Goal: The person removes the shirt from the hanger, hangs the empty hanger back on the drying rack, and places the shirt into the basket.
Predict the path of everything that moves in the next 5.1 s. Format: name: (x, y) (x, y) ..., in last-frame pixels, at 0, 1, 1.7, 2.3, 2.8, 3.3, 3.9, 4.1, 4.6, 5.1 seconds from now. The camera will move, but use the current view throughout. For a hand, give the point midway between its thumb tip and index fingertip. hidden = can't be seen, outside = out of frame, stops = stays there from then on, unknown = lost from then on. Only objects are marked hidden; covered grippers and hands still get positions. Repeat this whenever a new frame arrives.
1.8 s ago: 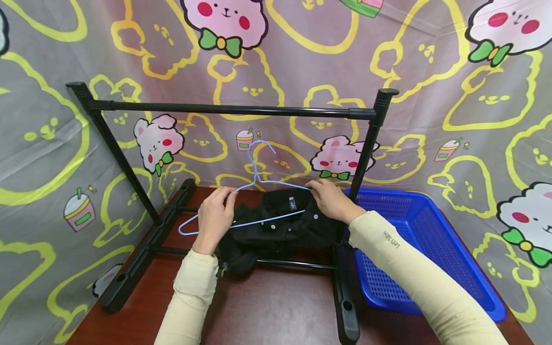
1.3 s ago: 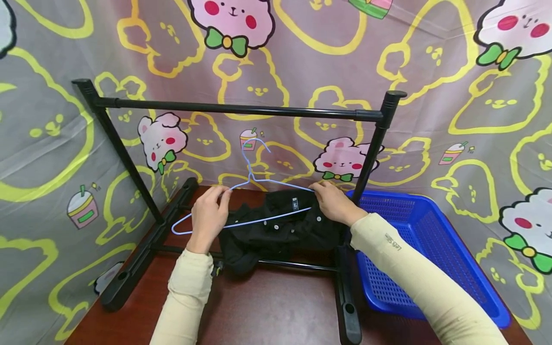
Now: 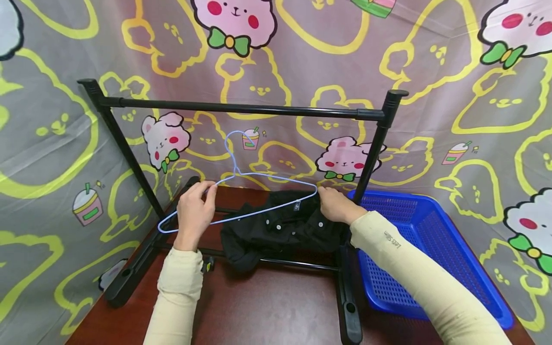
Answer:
light blue wire hanger: (239, 190) (245, 187) (250, 188) (253, 191) (254, 193) (253, 193) (251, 182) (252, 179) (254, 172) (255, 168)
left hand: (215, 185) (222, 186) (227, 186) (229, 189) (231, 190) (230, 189) (228, 179) (227, 175) (229, 168) (229, 163)
right hand: (320, 200) (312, 217) (309, 209) (303, 189) (287, 183) (284, 185) (284, 172) (286, 169) (289, 160) (289, 154)

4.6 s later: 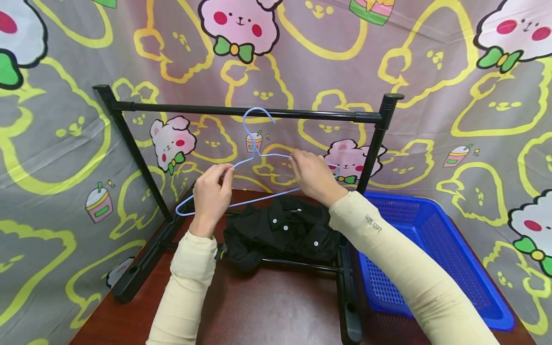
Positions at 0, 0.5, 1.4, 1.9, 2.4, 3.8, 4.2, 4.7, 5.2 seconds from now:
light blue wire hanger: (256, 172) (257, 168) (256, 161) (256, 161) (251, 163) (244, 166) stops
left hand: (233, 168) (233, 163) (231, 157) (231, 156) (228, 159) (222, 164) (224, 164) (222, 160) (227, 161)
right hand: (290, 161) (290, 155) (288, 147) (287, 148) (284, 152) (274, 151) (274, 151) (276, 151) (284, 159)

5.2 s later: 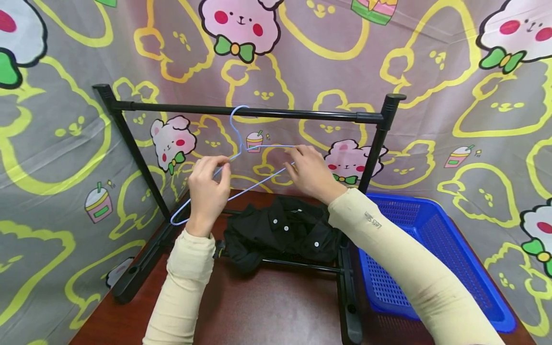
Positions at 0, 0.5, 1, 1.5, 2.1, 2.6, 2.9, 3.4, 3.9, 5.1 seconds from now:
black buttoned shirt: (281, 234) (281, 234) (281, 234) (281, 234) (281, 234) (282, 234) (282, 235) (285, 235) (288, 235) (326, 233)
left hand: (228, 162) (253, 180) (272, 206) (272, 220) (266, 234) (259, 247) (256, 243) (252, 235) (252, 231) (259, 231)
right hand: (284, 160) (299, 180) (309, 204) (317, 221) (321, 234) (320, 232) (325, 236) (321, 229) (323, 220) (381, 214)

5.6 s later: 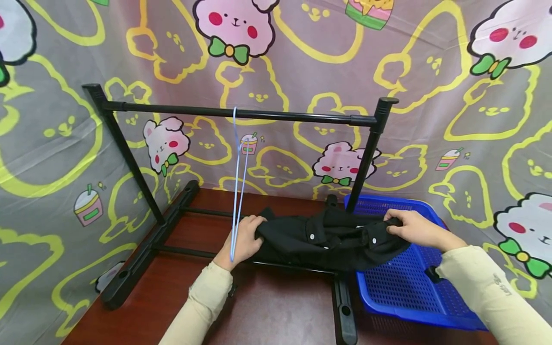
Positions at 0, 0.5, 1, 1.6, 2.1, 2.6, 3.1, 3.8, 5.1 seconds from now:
black buttoned shirt: (328, 240) (325, 242) (321, 244) (319, 244) (316, 243) (315, 243) (317, 243) (328, 240) (348, 248)
left hand: (264, 229) (271, 237) (278, 244) (275, 243) (273, 240) (276, 239) (276, 238) (281, 234) (302, 252)
right hand: (386, 228) (382, 244) (380, 250) (354, 233) (319, 251) (329, 252) (332, 249) (354, 226) (377, 234)

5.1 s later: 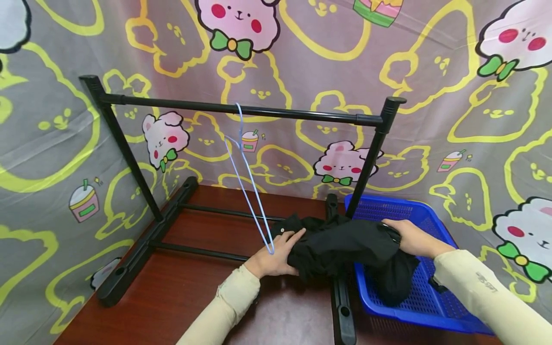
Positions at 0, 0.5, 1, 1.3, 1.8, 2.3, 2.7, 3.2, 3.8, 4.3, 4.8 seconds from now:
left hand: (303, 252) (303, 259) (299, 255) (298, 253) (298, 248) (300, 246) (301, 244) (304, 243) (308, 244) (308, 238) (315, 248)
right hand: (378, 235) (376, 239) (384, 241) (393, 241) (379, 226) (337, 230) (328, 243) (326, 247) (335, 241) (349, 241) (359, 243)

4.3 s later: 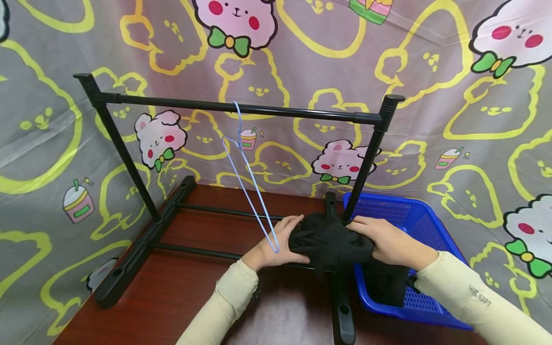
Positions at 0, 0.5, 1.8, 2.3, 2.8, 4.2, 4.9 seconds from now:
black buttoned shirt: (349, 249) (352, 253) (372, 244) (370, 249) (371, 250) (375, 254) (379, 252)
left hand: (307, 238) (313, 247) (303, 242) (314, 250) (318, 247) (320, 255) (317, 254)
right hand: (348, 241) (358, 242) (397, 215) (394, 228) unknown

